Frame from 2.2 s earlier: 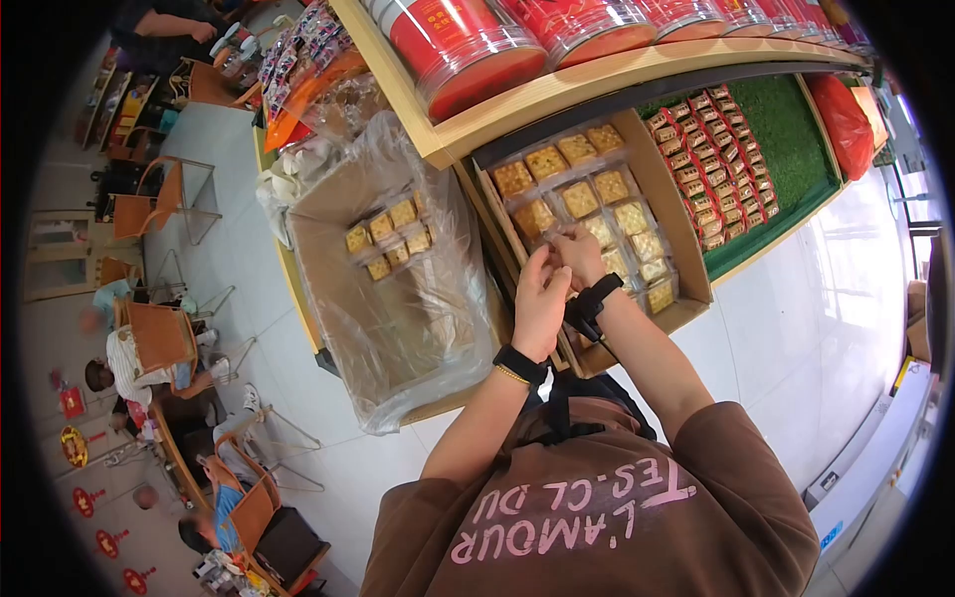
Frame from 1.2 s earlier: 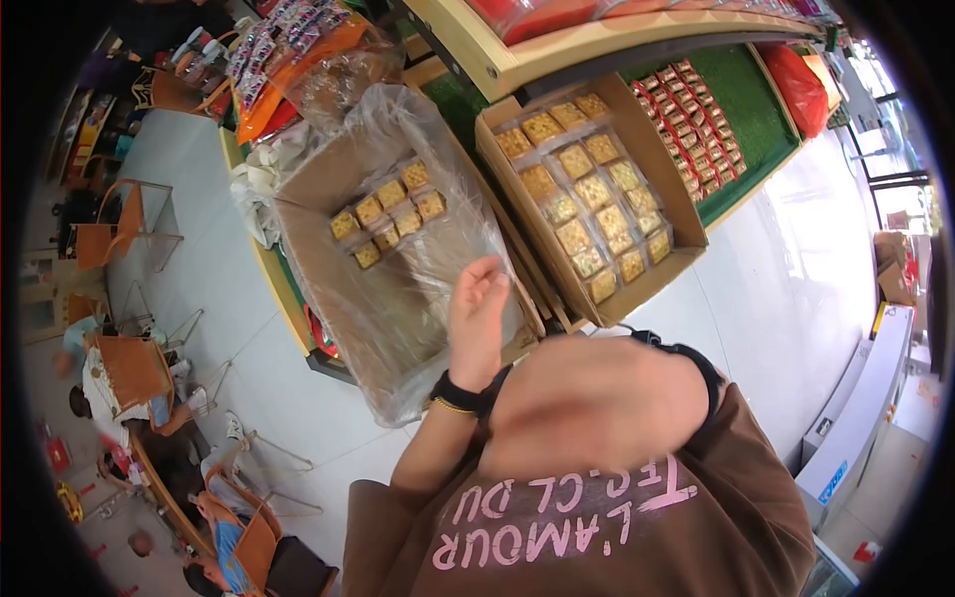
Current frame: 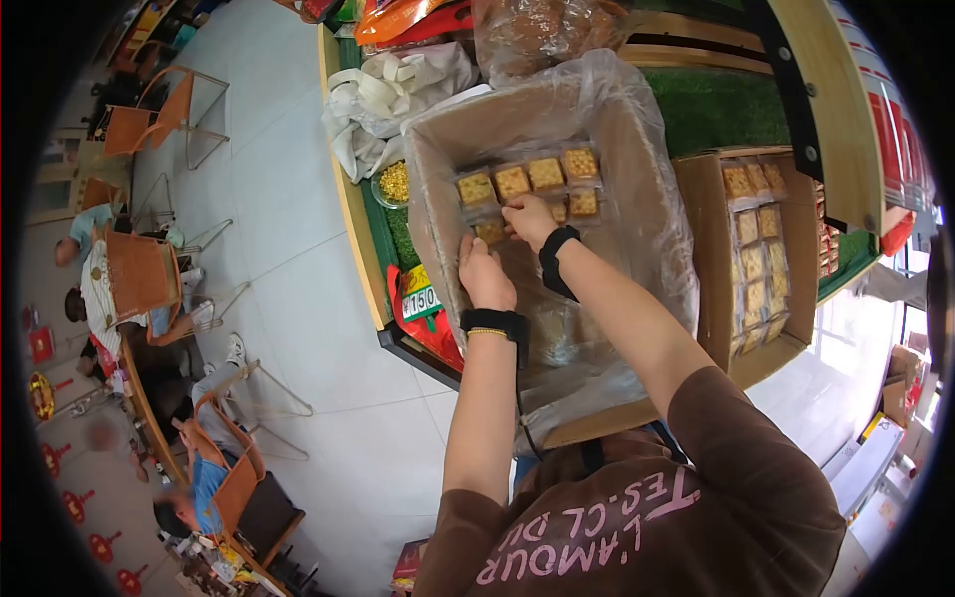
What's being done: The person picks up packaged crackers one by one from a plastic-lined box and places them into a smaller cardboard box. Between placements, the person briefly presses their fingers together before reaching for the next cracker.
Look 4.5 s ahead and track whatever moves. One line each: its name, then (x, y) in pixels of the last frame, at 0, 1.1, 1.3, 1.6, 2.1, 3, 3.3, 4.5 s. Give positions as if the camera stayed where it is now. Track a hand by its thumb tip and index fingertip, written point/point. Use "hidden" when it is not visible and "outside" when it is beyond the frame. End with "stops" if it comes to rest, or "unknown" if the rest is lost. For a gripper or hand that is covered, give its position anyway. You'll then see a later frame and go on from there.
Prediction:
wrapped square cracker: (495, 228) (621, 288) (724, 312) (787, 291) (757, 235) (744, 229) stops
left hand: (477, 239)/(468, 233) (611, 299)/(602, 272) (717, 326)/(699, 300) (788, 311)/(781, 285) (775, 278)/(749, 257) (751, 331)/(749, 305) (605, 292)/(604, 261) (483, 227)/(484, 223)
right hand: (502, 209)/(503, 212) (660, 322)/(663, 306) (747, 340)/(747, 327) (793, 308)/(792, 299) (756, 241)/(755, 235) (768, 345)/(759, 336) (623, 292)/(610, 285) (491, 205)/(494, 197)

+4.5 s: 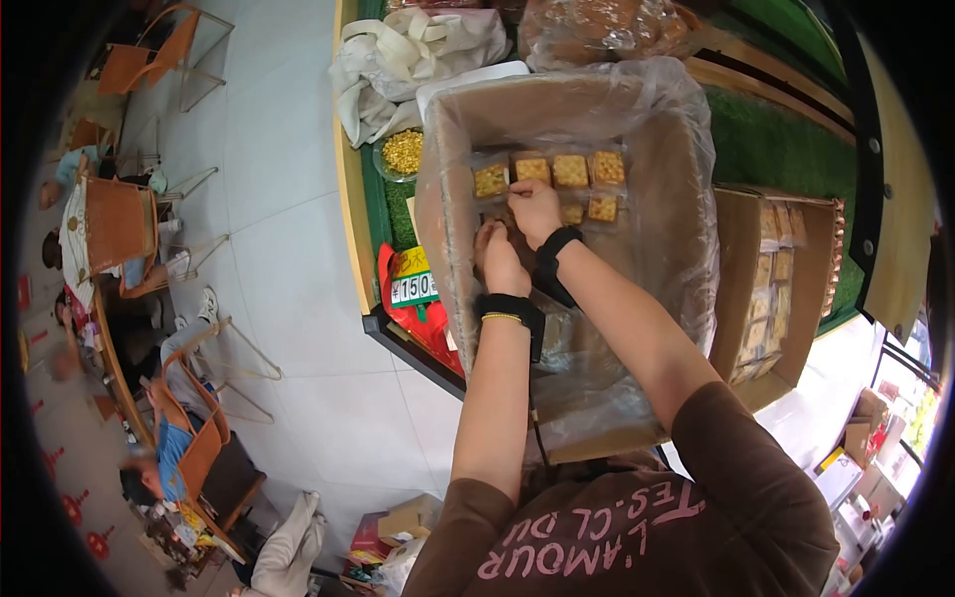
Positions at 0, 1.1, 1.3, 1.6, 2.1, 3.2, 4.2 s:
wrapped square cracker: (504, 212) (797, 343) (802, 307) (784, 280) (779, 273) stops
left hand: (497, 221)/(498, 216) (800, 378)/(802, 353) (805, 349)/(802, 326) (796, 331)/(783, 307) (795, 349)/(788, 327) (555, 208)/(563, 200) (554, 222)/(554, 219)
right hand: (508, 196)/(511, 188) (805, 360)/(811, 341) (804, 319)/(807, 305) (787, 283)/(789, 269) (791, 282)/(797, 276) (575, 210)/(568, 203) (614, 176)/(613, 177)

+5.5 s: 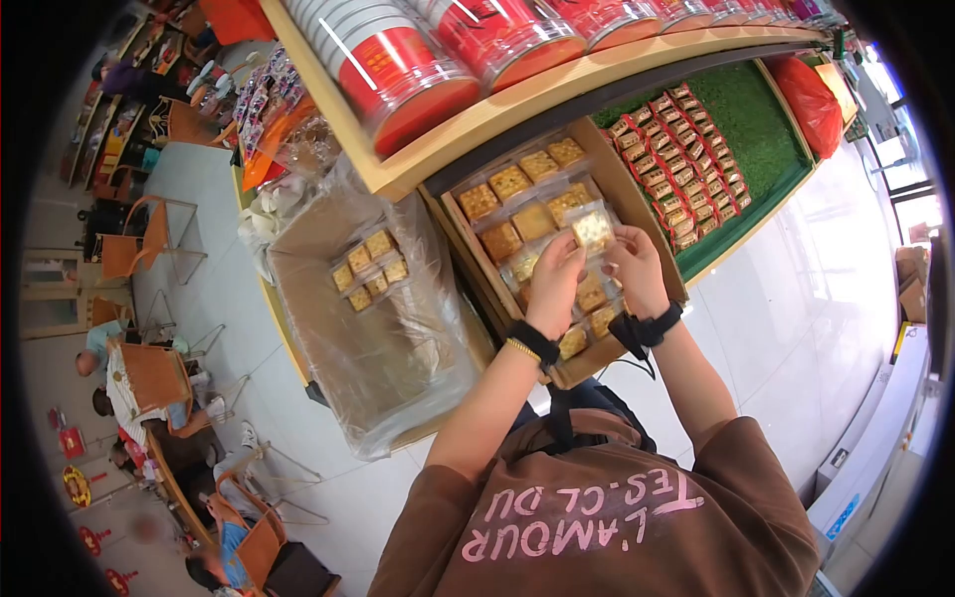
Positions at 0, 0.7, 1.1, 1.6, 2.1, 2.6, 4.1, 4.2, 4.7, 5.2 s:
wrapped square cracker: (592, 228) (587, 191) stops
wrapped square cracker: hidden hidden hidden hidden hidden (385, 267) (531, 293) (542, 287) (522, 275) (521, 275)
left hand: (582, 250)/(579, 234) (582, 214)/(573, 208) (570, 223)/(568, 217) (439, 317)/(448, 291) (300, 322)/(305, 309) (370, 262)/(365, 253) (528, 328)/(517, 297) (549, 330)/(529, 299) (552, 330)/(537, 305) (431, 345)/(438, 323)
right hand: (612, 244)/(614, 233) (601, 206)/(603, 187) (587, 220)/(589, 198) (461, 313)/(452, 285) (306, 329)/(302, 316) (385, 258)/(388, 246) (552, 313)/(552, 300) (562, 303)/(562, 290) (543, 285)/(544, 276) (475, 335)/(474, 320)

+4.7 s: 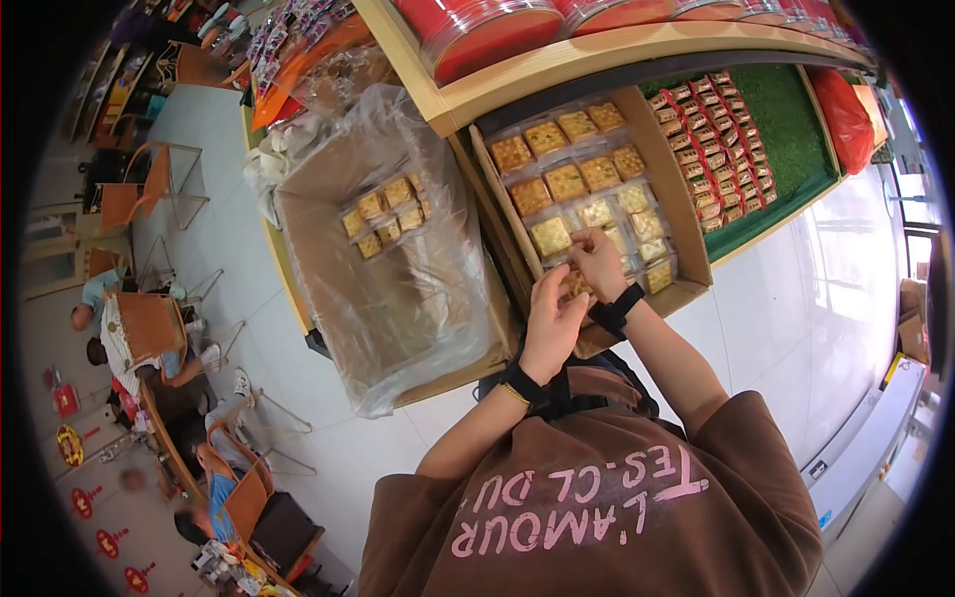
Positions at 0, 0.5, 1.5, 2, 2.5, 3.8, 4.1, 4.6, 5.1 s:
wrapped square cracker: hidden hidden (374, 208) (375, 219) (352, 224) (583, 215) stops
left hand: (584, 297)/(569, 268) (461, 301)/(470, 277) (364, 224)/(354, 221) (364, 232)/(362, 228) (340, 253)/(332, 241) (597, 279)/(582, 257) (575, 287)/(568, 265) (382, 294)/(385, 274) (358, 204)/(360, 199)
right hand: (571, 248)/(572, 239) (509, 295)/(508, 278) (371, 224)/(381, 208) (379, 223)/(382, 219) (365, 243)/(372, 229) (602, 226)/(604, 221) (599, 230)/(603, 218) (390, 291)/(389, 277) (370, 207)/(367, 205)

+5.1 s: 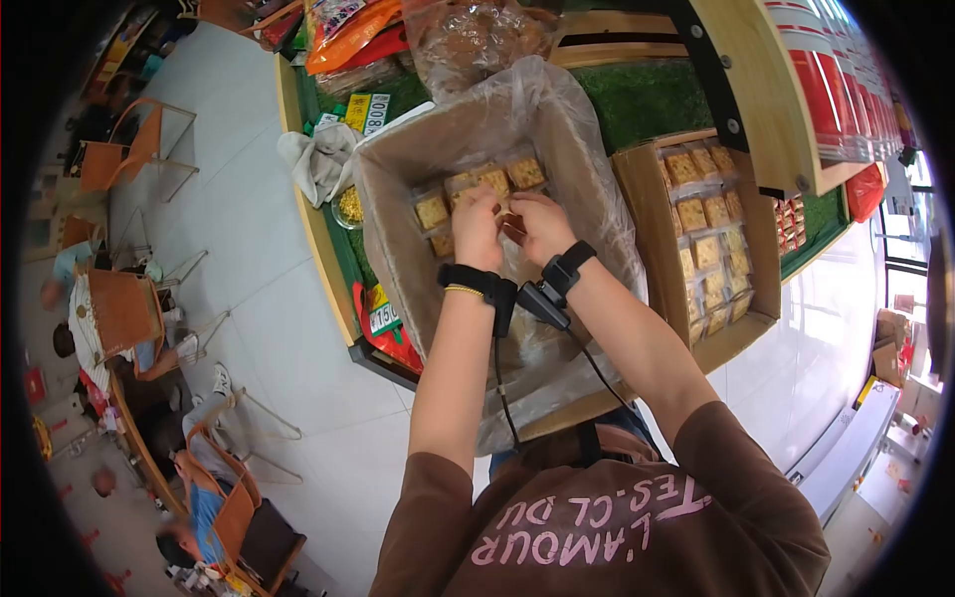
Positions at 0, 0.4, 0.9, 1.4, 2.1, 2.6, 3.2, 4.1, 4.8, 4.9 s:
wrapped square cracker: hidden (527, 208) (525, 207) (577, 257) (753, 261) (729, 249) stops
wrapped square cracker: hidden hidden hidden hidden hidden hidden hidden (501, 215) (481, 206) (480, 220)
left hand: (491, 193)/(492, 187) (520, 201)/(519, 195) (511, 203)/(510, 198) (561, 267)/(542, 244) (752, 285)/(737, 261) (751, 289)/(735, 271) (686, 328)/(683, 300) (491, 214)/(476, 202) (467, 216)/(474, 211) (469, 225)/(479, 214)
right hand: (515, 201)/(509, 197) (536, 193)/(531, 192) (533, 187)/(529, 190) (596, 289)/(596, 289) (754, 266)/(751, 260) (737, 256)/(737, 250) (697, 320)/(687, 304) (513, 206)/(518, 195) (500, 202)/(500, 195) (507, 224)/(507, 215)

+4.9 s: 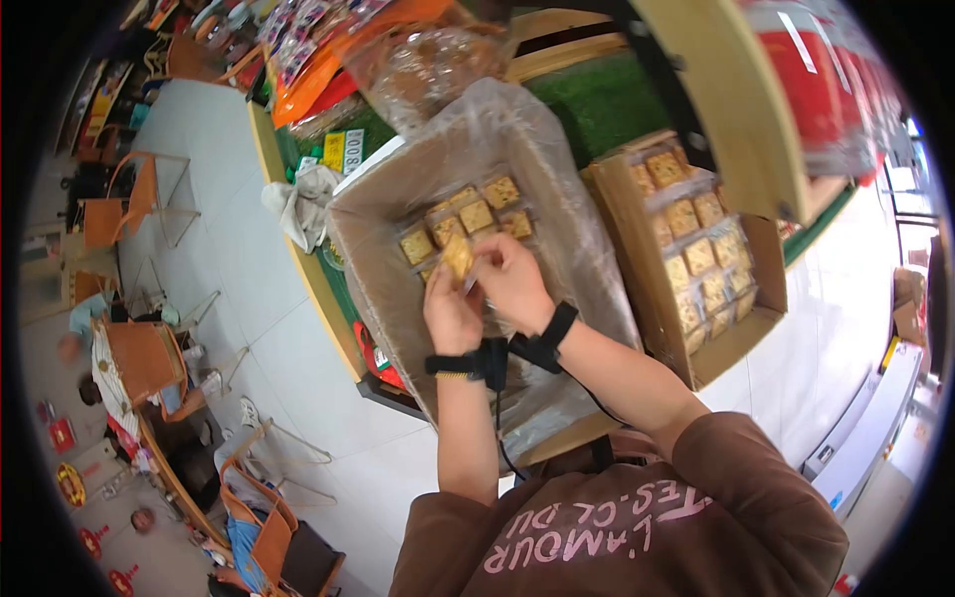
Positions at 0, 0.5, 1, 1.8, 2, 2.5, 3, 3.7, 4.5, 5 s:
wrapped square cracker: (457, 258) (704, 298) (750, 237) stops
wrapped square cracker: hidden hidden hidden (487, 242) (487, 242) (487, 242) (487, 242) (485, 239) (490, 260) (714, 338)
left hand: (443, 267)/(454, 253) (718, 318)/(700, 295) (768, 267)/(753, 248) (753, 308)/(751, 286) (695, 341)/(697, 307) (421, 239)/(423, 223) (467, 248)/(469, 245) (474, 250)/(476, 247) (474, 274)/(475, 260) (716, 357)/(704, 326)
right hand: (479, 264)/(478, 254) (738, 323)/(741, 314) (763, 256)/(764, 246) (767, 287)/(765, 269) (721, 333)/(712, 310) (472, 244)/(471, 227) (517, 213)/(516, 213) (508, 201)/(509, 201) (523, 274)/(520, 275) (734, 354)/(731, 338)

